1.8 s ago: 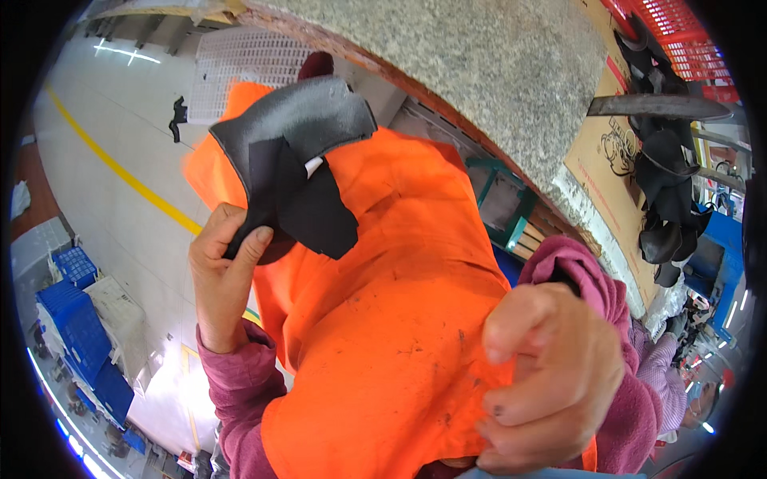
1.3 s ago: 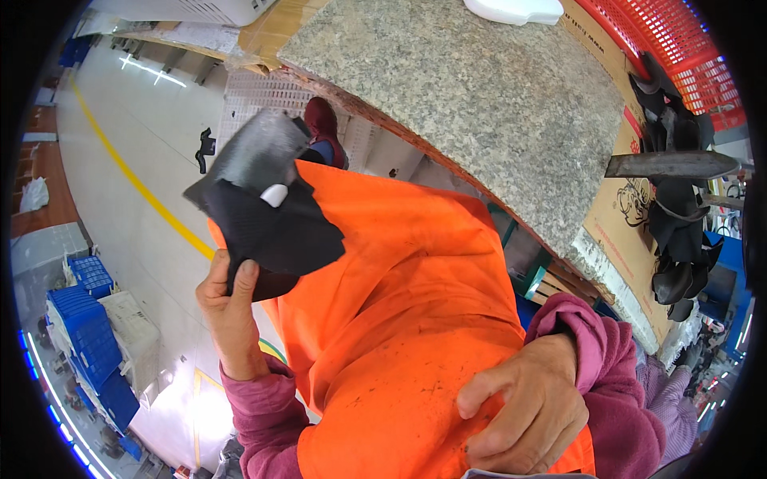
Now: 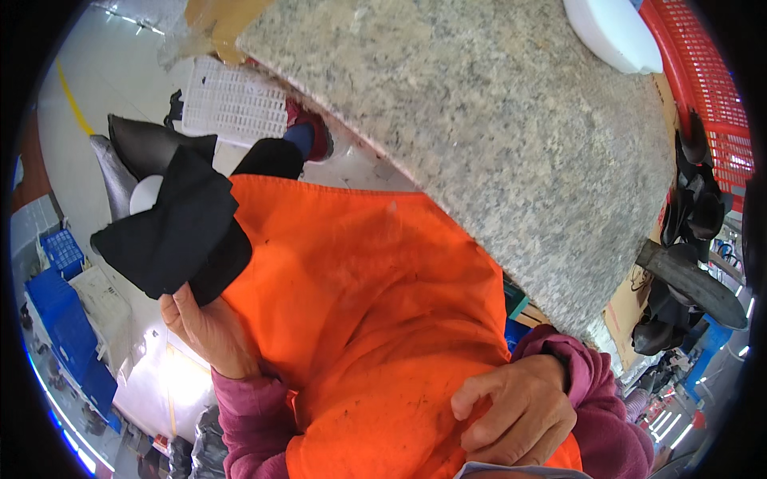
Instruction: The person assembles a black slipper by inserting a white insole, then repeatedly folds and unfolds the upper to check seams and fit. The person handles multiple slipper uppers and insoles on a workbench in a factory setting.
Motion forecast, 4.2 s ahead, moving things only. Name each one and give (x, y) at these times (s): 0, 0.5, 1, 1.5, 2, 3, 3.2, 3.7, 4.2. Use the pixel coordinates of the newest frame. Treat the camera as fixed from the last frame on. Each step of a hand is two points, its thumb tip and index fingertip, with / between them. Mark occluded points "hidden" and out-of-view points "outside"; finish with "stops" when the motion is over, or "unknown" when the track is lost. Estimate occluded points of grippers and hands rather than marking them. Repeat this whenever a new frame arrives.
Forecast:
black slipper upper with fabric lining: (168, 216) (170, 222) (174, 218) (171, 226) (210, 230) (455, 387) (464, 382) (458, 356) (459, 360)
left hand: (169, 287)/(170, 262) (172, 291)/(170, 269) (170, 290)/(161, 264) (178, 304)/(165, 277) (214, 312)/(202, 287) (406, 426)/(416, 416) (410, 422)/(421, 414) (407, 408)/(414, 397) (407, 409)/(413, 400)
right hand: (509, 472)/(494, 469) (402, 245)/(417, 195) (380, 216)/(380, 221) (401, 222)/(406, 220) (405, 240)/(408, 215) (473, 468)/(492, 476) outside outside outside

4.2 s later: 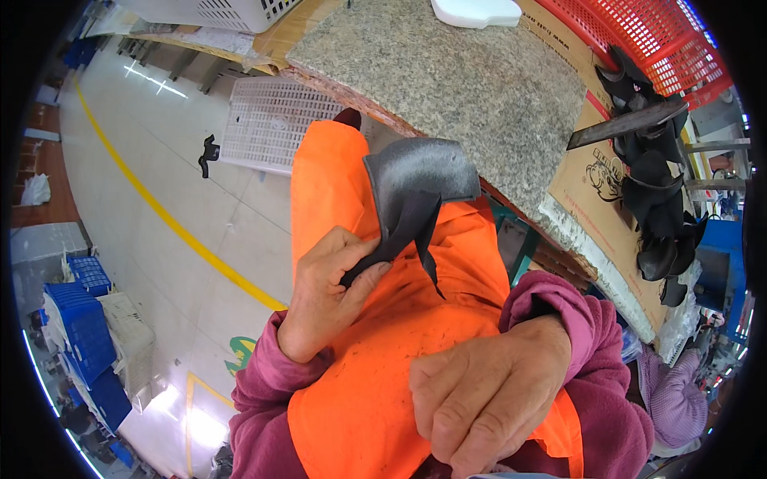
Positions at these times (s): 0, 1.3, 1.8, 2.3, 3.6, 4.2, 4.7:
black slipper upper with fabric lining: (410, 201) (414, 201) (417, 199) (434, 216) (423, 221) (444, 287) (439, 295)
left hand: (383, 270)/(382, 244) (383, 262)/(380, 241) (380, 262)/(381, 241) (401, 287)/(403, 254) (403, 274)/(404, 258) (407, 292)/(415, 260) (410, 288)/(402, 254)
right hand: outside/(457, 478) outside (541, 466)/(551, 459) (446, 272)/(440, 242) (435, 257)/(422, 251) (452, 255)/(425, 240) (444, 272)/(421, 264)

